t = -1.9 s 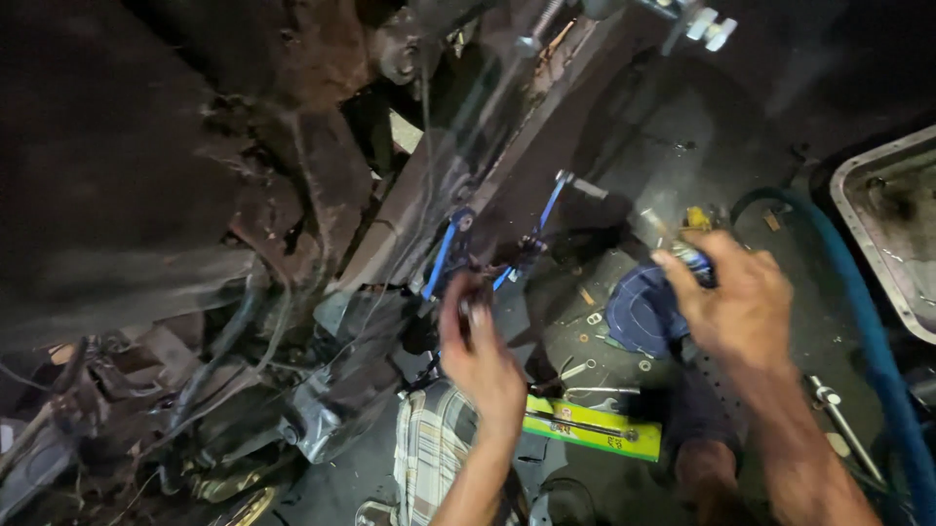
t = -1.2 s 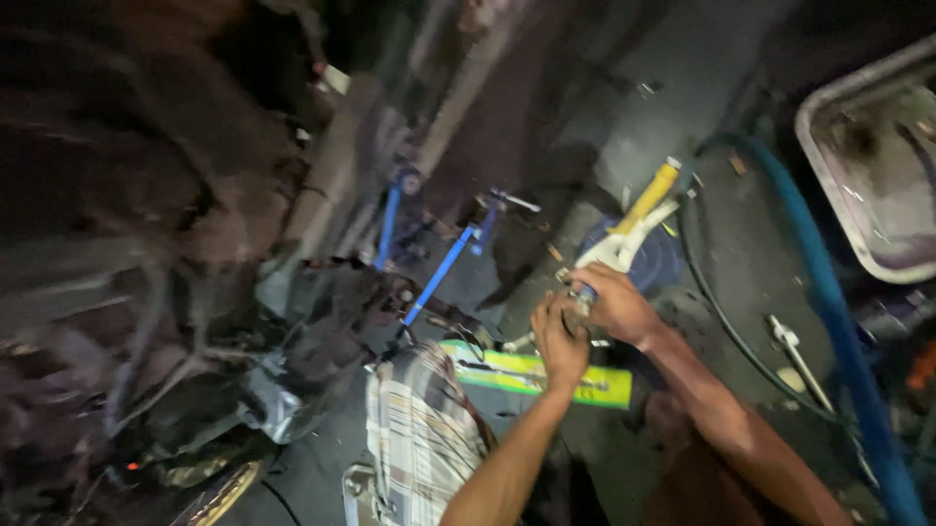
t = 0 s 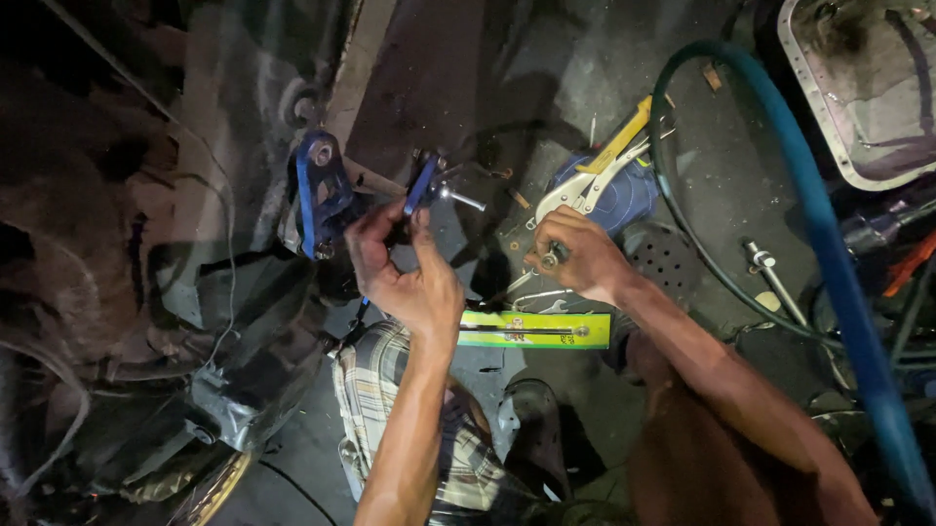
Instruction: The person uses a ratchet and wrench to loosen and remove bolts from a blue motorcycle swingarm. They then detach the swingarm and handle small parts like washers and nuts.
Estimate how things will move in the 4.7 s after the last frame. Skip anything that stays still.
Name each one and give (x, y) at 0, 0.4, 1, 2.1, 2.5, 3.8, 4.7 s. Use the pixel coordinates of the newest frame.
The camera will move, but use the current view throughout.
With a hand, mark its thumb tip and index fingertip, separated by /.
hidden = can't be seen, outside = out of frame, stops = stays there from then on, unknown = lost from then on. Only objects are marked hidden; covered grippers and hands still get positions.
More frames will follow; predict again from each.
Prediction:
blue lever plate with cutouts: (421, 186) (428, 186) (393, 200) (405, 194) (407, 196) (389, 191) (398, 190)
blue linkage rod: (366, 300) (362, 301) hidden hidden hidden hidden (307, 294)
left hand: (423, 209)/(407, 207) (426, 201)/(413, 193) (409, 211)/(378, 189) (432, 197)/(415, 153) (436, 202)/(422, 147) (429, 193)/(416, 156) (425, 200)/(415, 158)
right hand: (530, 264)/(548, 262) (519, 267)/(536, 257) (440, 198)/(433, 138) (448, 185)/(464, 165) (436, 165)/(460, 188) (504, 196)/(500, 186) (584, 153)/(579, 139)

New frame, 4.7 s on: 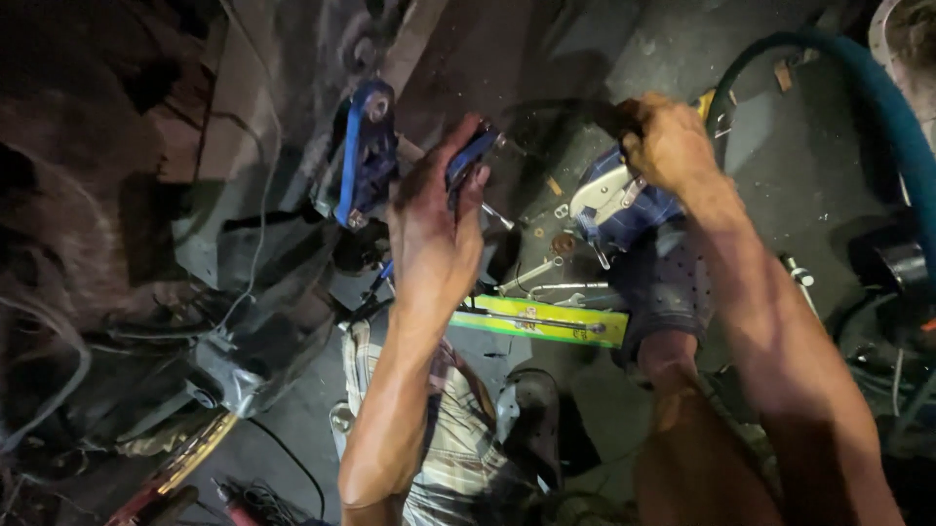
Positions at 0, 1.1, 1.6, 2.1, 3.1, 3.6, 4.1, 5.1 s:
blue linkage rod: (385, 273) (384, 264) (379, 268) (384, 255) (396, 254) (395, 259) (389, 261) (387, 255)
silver L-shaped socket wrench: (567, 286) (561, 283) (551, 276) (539, 198) (508, 113) (489, 96) (482, 97) (480, 93)
left hand: (478, 170)/(472, 121) (500, 144)/(494, 95) (485, 161)/(489, 103) (486, 149)/(486, 112) (490, 147)/(481, 110) (487, 147)/(473, 115) (489, 141)/(473, 111) (500, 148)/(452, 76)
right hand: (631, 138)/(626, 122) (597, 270)/(587, 275) (551, 273)/(531, 270) (560, 237)/(548, 253) (506, 134)/(491, 105) (490, 120)/(479, 81) (487, 126)/(482, 76) (501, 97)/(471, 89)

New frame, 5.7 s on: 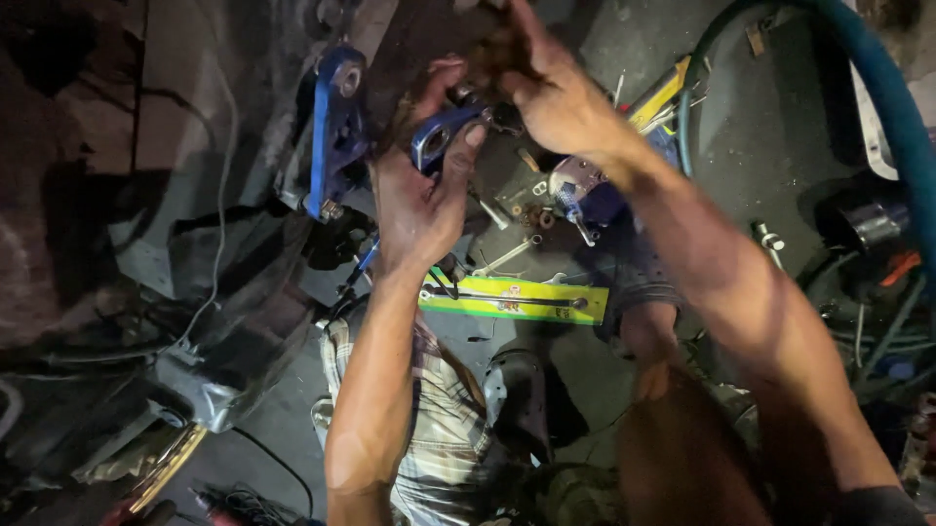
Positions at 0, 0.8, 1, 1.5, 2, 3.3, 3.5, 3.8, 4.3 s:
locking pliers with yellow handle: (641, 114) (610, 138) (674, 17) (749, 34) stops
blue stitched cloth: (607, 199) (607, 199) (607, 199) (600, 177) (774, 221) stops
silver L-shaped socket wrench: (471, 88) (584, 110) (584, 110) (584, 110) (584, 110) (584, 110) (584, 110) (591, 96) (484, 18)
green T-handle hex key: hidden hidden (613, 94) (613, 94) (613, 94) (587, 208) stops
left hand: (475, 124)/(462, 66) (475, 133)/(471, 93) (476, 133)/(468, 91) (470, 131)/(471, 80) (476, 135)/(467, 83) (479, 132)/(471, 81) (481, 141)/(480, 96) (482, 141)/(458, 81) (476, 139)/(424, 44)
right hand: (497, 84)/(485, 20) (615, 169)/(620, 125) (657, 76)/(708, 20) (623, 180)/(623, 156) (593, 235)/(584, 202) (627, 248)/(627, 210) (590, 283)/(586, 192) (572, 137)/(597, 115) (519, 26)/(516, 26)

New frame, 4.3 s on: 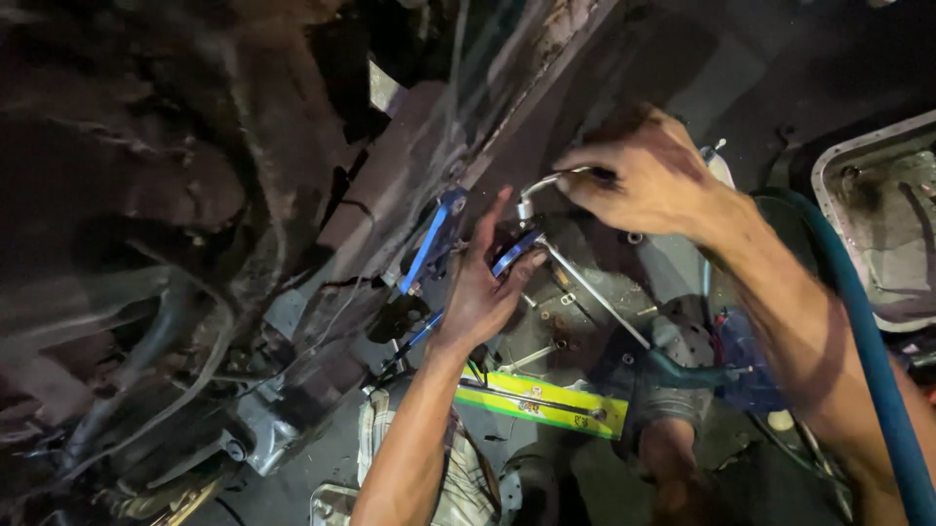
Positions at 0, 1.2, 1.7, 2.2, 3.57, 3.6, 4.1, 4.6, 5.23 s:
silver L-shaped socket wrench: (553, 180) (548, 200) (556, 158) (573, 164) (576, 148) (575, 147) (555, 173) (540, 187) (551, 182)
green T-handle hex key: (614, 314) (600, 319) (611, 315) (612, 314) (619, 300) (625, 298) (611, 308) (619, 314) (618, 303)
left hand: (534, 253)/(505, 187) (496, 186)/(528, 205) (518, 188)/(547, 224) (525, 188)/(538, 230) (537, 202)/(544, 232) stops
right hand: (571, 183)/(569, 183) (537, 201)/(552, 196) (678, 300)/(684, 226) (637, 386)/(662, 404) (728, 377)/(731, 299) (722, 375)/(730, 303) (655, 445)/(653, 311) (635, 317)/(581, 306) (598, 313)/(595, 307)

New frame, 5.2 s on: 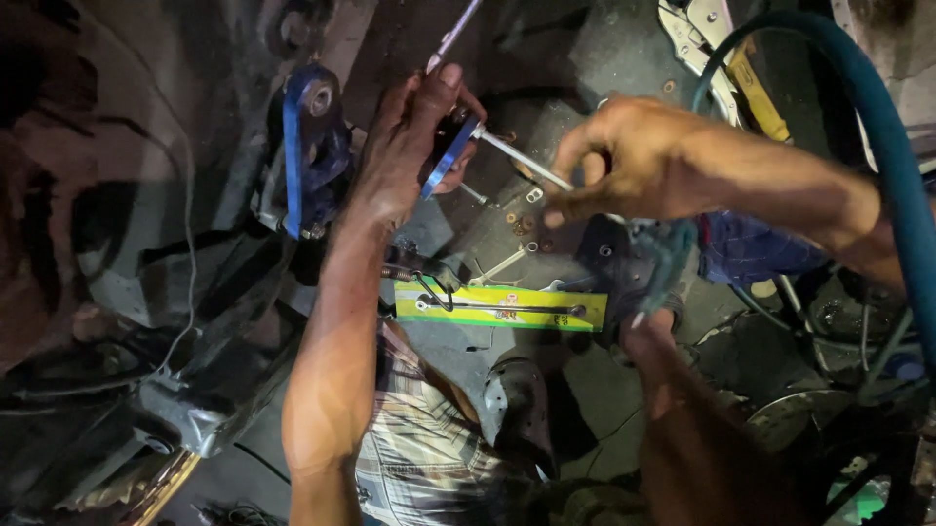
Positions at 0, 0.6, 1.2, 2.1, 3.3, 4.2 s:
blue lever plate with cutouts: (449, 155) (445, 154) (444, 157) (448, 153) (454, 155) (530, 136)
silver L-shaped socket wrench: (455, 32) (454, 21) (467, 19) (475, 23) (420, 38) (526, 41)
green T-handle hex key: (585, 197) (581, 203) (570, 195) (605, 206) (542, 140) (684, 181)
left hand: (448, 76)/(478, 123) (449, 71)/(475, 119) (446, 69)/(477, 128) (452, 67)/(479, 121) (439, 85)/(450, 89) (546, 67)/(548, 32)
right hand: (559, 216)/(556, 208) (542, 219)/(577, 199) (540, 195)/(574, 205) (518, 190)/(537, 173) (486, 136)/(489, 140) (586, 213)/(577, 174)

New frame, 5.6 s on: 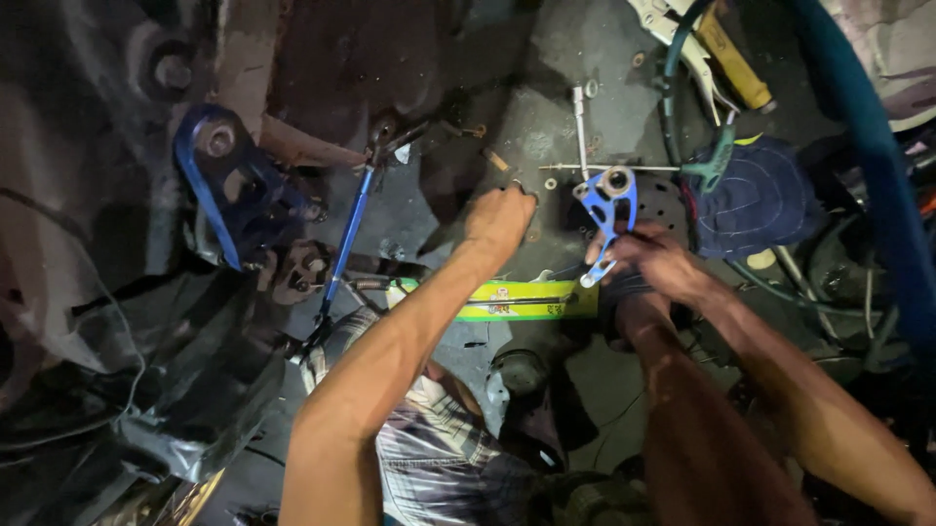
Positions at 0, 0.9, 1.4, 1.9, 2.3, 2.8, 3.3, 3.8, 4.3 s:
blue lever plate with cutouts: (608, 213) (588, 252) (580, 245) (569, 236) (570, 236) (571, 227) (586, 223) stops
rusty brown washer: (524, 202) (572, 211) (543, 193) (536, 196) (534, 200) (534, 190) (532, 198) (532, 189) (531, 184)
left hand: (508, 216)/(518, 215) (574, 235)/(587, 201) (546, 220)/(564, 167) (537, 222)/(554, 170) (538, 222)/(551, 171) (540, 213)/(539, 170) (547, 223)/(535, 180) (549, 209)/(536, 167) (546, 203)/(536, 164)
right hand: (601, 251)/(595, 241) (586, 294)/(579, 283) (590, 290)/(573, 293) (581, 289)/(564, 292) (583, 272)/(575, 289) (627, 234)/(584, 185) (647, 231)/(601, 173) (636, 239)/(597, 183) (637, 243)/(603, 188)

